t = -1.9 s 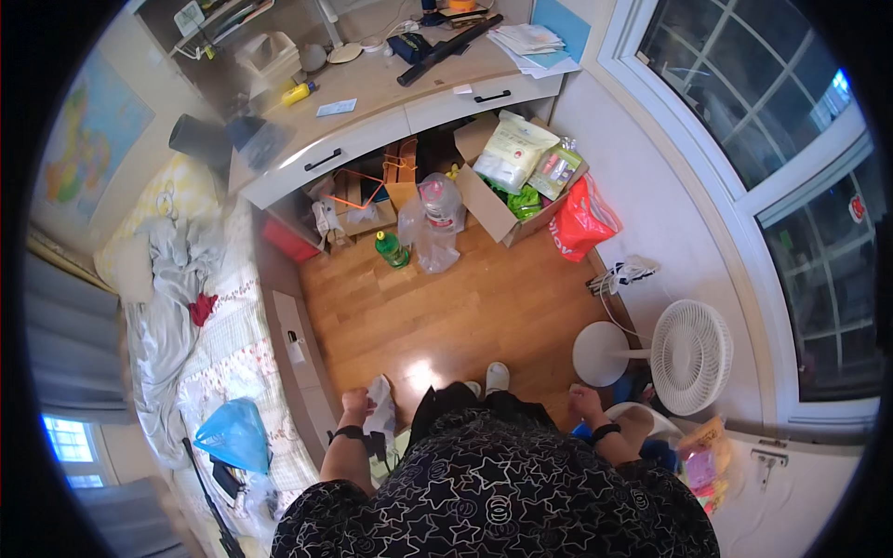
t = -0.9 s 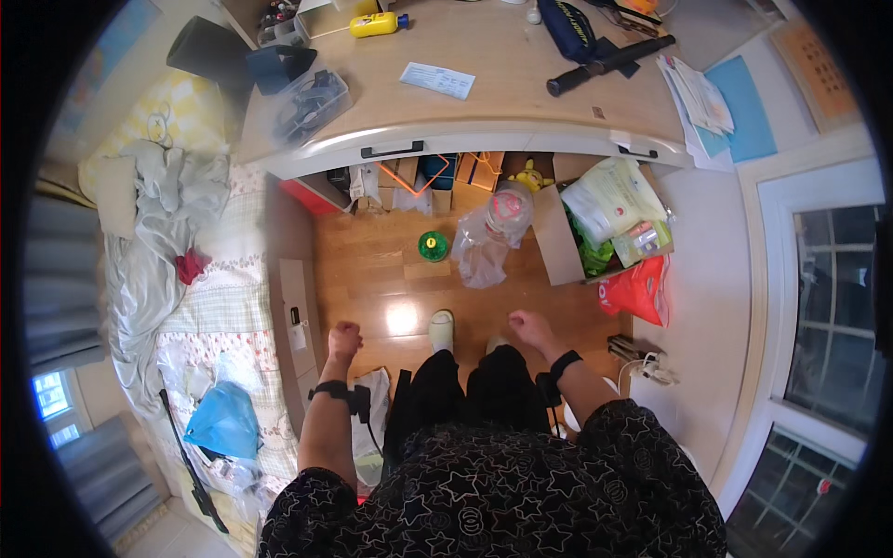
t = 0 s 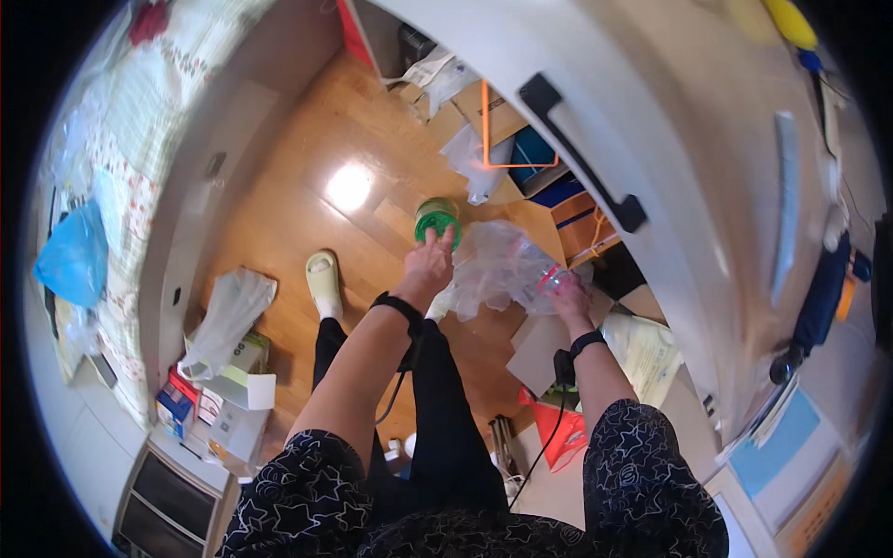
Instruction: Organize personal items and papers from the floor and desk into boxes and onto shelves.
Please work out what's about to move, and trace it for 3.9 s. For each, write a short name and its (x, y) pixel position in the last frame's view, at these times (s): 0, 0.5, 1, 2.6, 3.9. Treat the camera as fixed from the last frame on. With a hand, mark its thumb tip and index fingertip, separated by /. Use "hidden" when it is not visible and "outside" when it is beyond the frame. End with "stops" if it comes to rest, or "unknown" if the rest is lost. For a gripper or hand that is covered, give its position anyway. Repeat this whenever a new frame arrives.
green plastic bottle: (437, 222) (435, 218) (416, 236) (222, 272) (214, 281)
clear jug with pink handle: (544, 282) (547, 280) (527, 278) (231, 219) (216, 232)
crumpled clear plastic bag: (486, 265) (488, 275) (470, 261) (263, 173) (274, 180)
orange and navy gift box: (579, 227) (579, 227) (579, 227) (579, 227) (513, 252)
left hand: (448, 261)/(447, 229) (447, 242)/(449, 233) (417, 266)/(414, 253) (215, 292)/(202, 274) (425, 295)/(424, 256)
right hand: (540, 294)/(561, 270) (555, 298)/(583, 282) (529, 295)/(550, 285) (280, 253)/(277, 222) (435, 298)/(438, 302)

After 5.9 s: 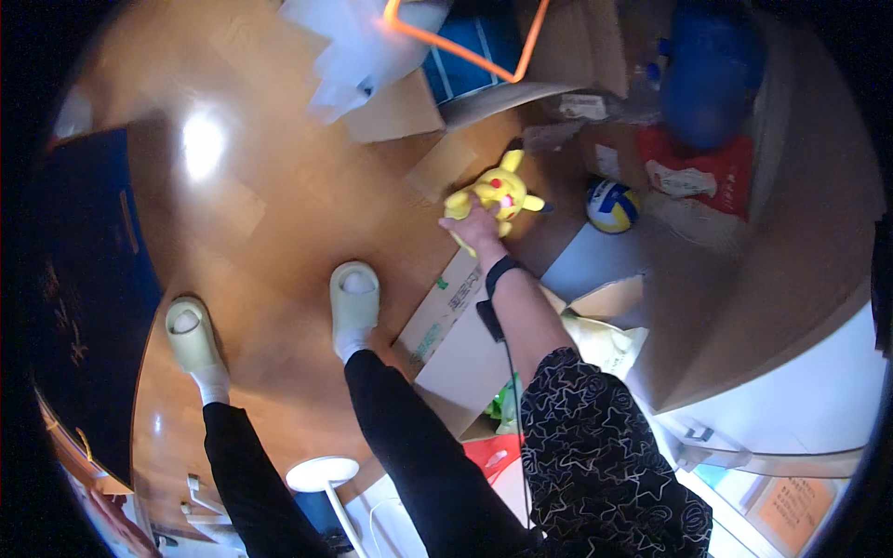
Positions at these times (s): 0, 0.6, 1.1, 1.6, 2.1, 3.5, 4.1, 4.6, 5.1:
yellow Pikachu plush toy: (491, 197) (288, 363) outside outside (550, 504) (462, 403) (407, 438) (268, 530) (178, 512)
cardboard box of packaged groceries: (523, 342) (523, 342) (523, 342) (523, 342) (523, 342) (526, 345) (491, 383) (392, 483) (262, 494)
right hand: (435, 228)/(472, 196) (337, 403)/(341, 382) outside outside (488, 511)/(484, 493) (441, 405)/(435, 401) (386, 435)/(378, 431) (271, 521)/(264, 511) (173, 529)/(173, 526)

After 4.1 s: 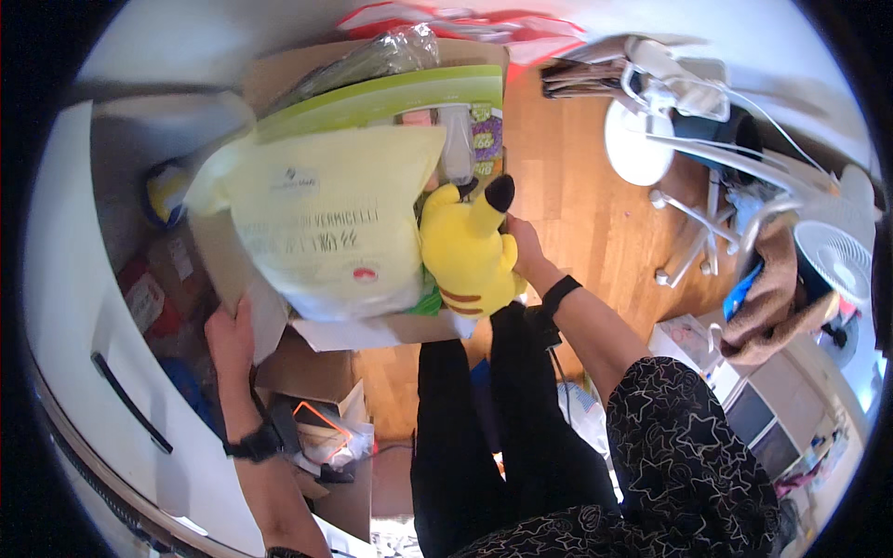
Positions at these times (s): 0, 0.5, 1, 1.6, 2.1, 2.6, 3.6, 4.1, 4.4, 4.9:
yellow Pikachu plush toy: (469, 254) (617, 327) (682, 302) (668, 307) (688, 313) stops
cardboard box of packaged groceries: (356, 202) (544, 234) (644, 245) (624, 247) (641, 252) stops
orange wire frame: (321, 430) (321, 430) (321, 430) (321, 430) (321, 430) (311, 428) (335, 450) (338, 360) (345, 366) (355, 376)
cardboard box with dark teal contents: (314, 391) (314, 391) (314, 391) (314, 391) (314, 391) (314, 391) (332, 375) (390, 283) (392, 273) (392, 299)
flat frosted plastic bag: (342, 444) (342, 444) (342, 444) (342, 444) (342, 444) (342, 444) (379, 408) (425, 348) (414, 332) (428, 355)
left hand: (246, 298)/(239, 307) (442, 339)/(420, 348) (604, 276)/(596, 276) (492, 322)/(480, 315) (409, 396)/(405, 395) (367, 418)/(338, 422) (357, 446)/(358, 446) (401, 306)/(351, 318) (387, 344)/(356, 330) (367, 376)/(361, 362)
right hand: (488, 239)/(497, 223) (624, 304)/(623, 296) (694, 317)/(696, 311) (675, 318)/(678, 318) (636, 327)/(639, 307) (420, 375)/(415, 367) (377, 349)/(377, 341) (470, 279)/(470, 256) (475, 294)/(485, 265) (434, 331)/(427, 313)

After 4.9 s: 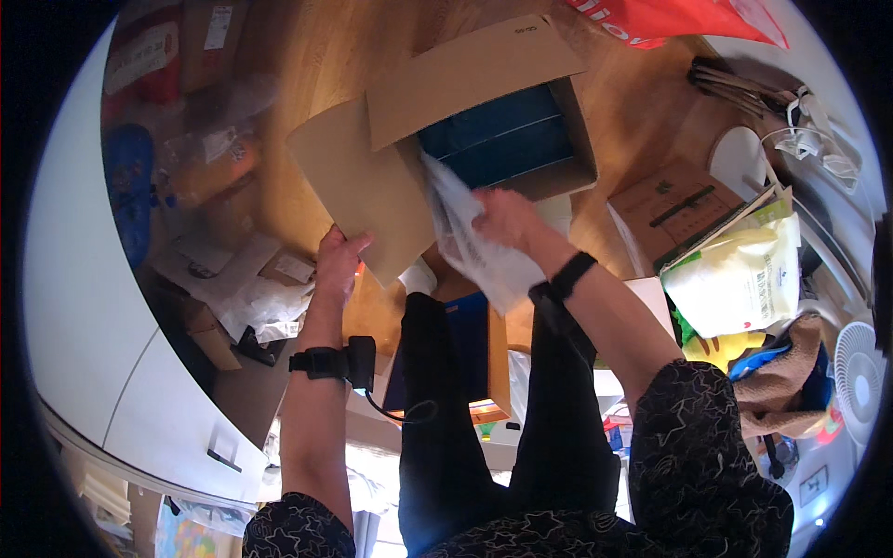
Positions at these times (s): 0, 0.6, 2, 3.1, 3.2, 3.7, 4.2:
orange wire frame: (352, 228) (354, 251) (308, 351) outside outside outside outside
cardboard box with dark teal contents: (481, 137) (501, 146) stops
flat frosted plastic bag: (477, 237) (513, 328) (469, 440) outside outside hidden hidden
left hand: (369, 234)/(368, 214) (334, 235)/(312, 228) (355, 376)/(357, 351) (401, 547)/(376, 502) (400, 552)/(379, 514) (596, 548)/(616, 504) (678, 552)/(675, 505)
right hand: (482, 220)/(481, 196) (522, 319)/(531, 310) (538, 340)/(519, 320) (391, 553)/(403, 505) (395, 557)/(414, 513) (652, 505)/(621, 477) (713, 490)/(694, 466)

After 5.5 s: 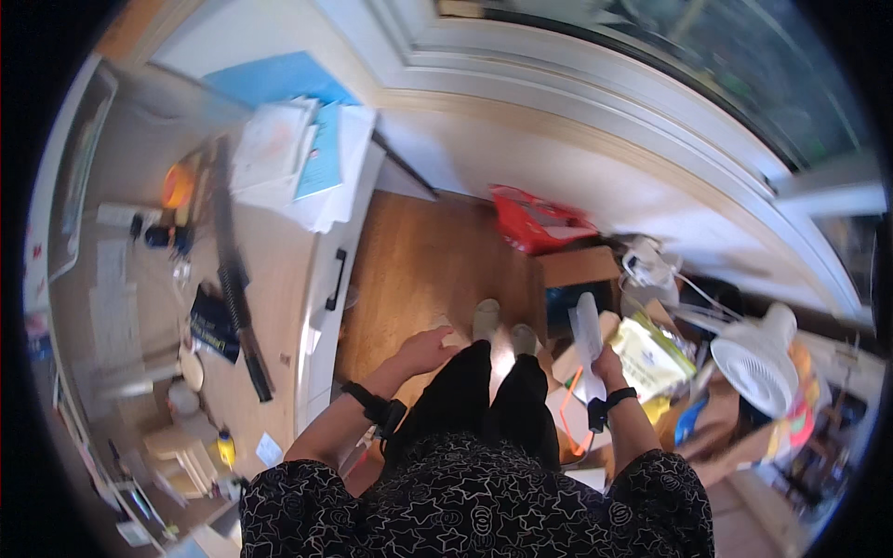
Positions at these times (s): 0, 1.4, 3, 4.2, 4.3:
orange wire frame: (576, 412) (628, 338) hidden (621, 342) (621, 342)
flat frosted plastic bag: (587, 342) hidden hidden (579, 296) (579, 296)
black spring exercise bar: (233, 272) (230, 253) (371, 456) (419, 282) (424, 272)
left hand: (457, 351)/(450, 329) (275, 341)/(258, 340) (449, 539)/(441, 532) (418, 308)/(420, 314) (427, 291)/(429, 298)
right hand: (595, 362)/(601, 352) (586, 347)/(593, 327) (381, 403)/(385, 410) (447, 347)/(442, 350) (443, 323)/(435, 327)

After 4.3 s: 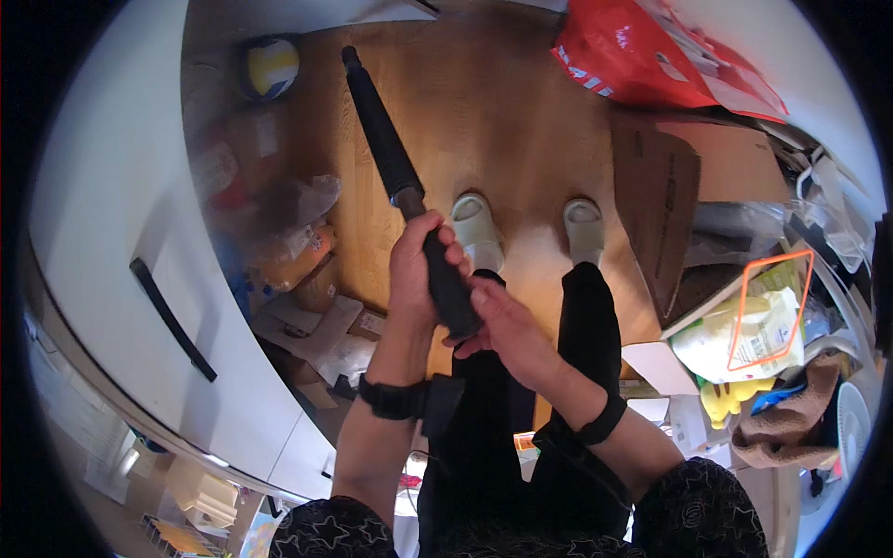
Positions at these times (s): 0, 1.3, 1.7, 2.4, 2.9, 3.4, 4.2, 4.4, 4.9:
black spring exercise bar: (406, 195) (388, 42) (368, 30) (385, 33) (385, 33) (385, 33) (385, 33) (385, 33) hidden
red bag with cream label: (216, 174) (216, 174) (216, 174) (216, 174) (216, 174) (195, 184) (323, 132) (413, 172) (517, 234)
left hand: (429, 212)/(437, 224) (358, 256)/(348, 253) (346, 262)/(331, 258) (397, 279)/(386, 274) (244, 201)/(223, 206) (157, 230)/(145, 267) (315, 219)/(310, 214) (410, 244)/(406, 238) (380, 183)/(373, 178)
right hand: (475, 294)/(457, 284) (475, 52)/(481, 60) (433, 22)/(432, 29) (509, 229)/(511, 218) (430, 314)/(431, 295) (432, 297)/(432, 287) (443, 297)/(447, 278) (442, 299)/(464, 257) (505, 266)/(502, 260)

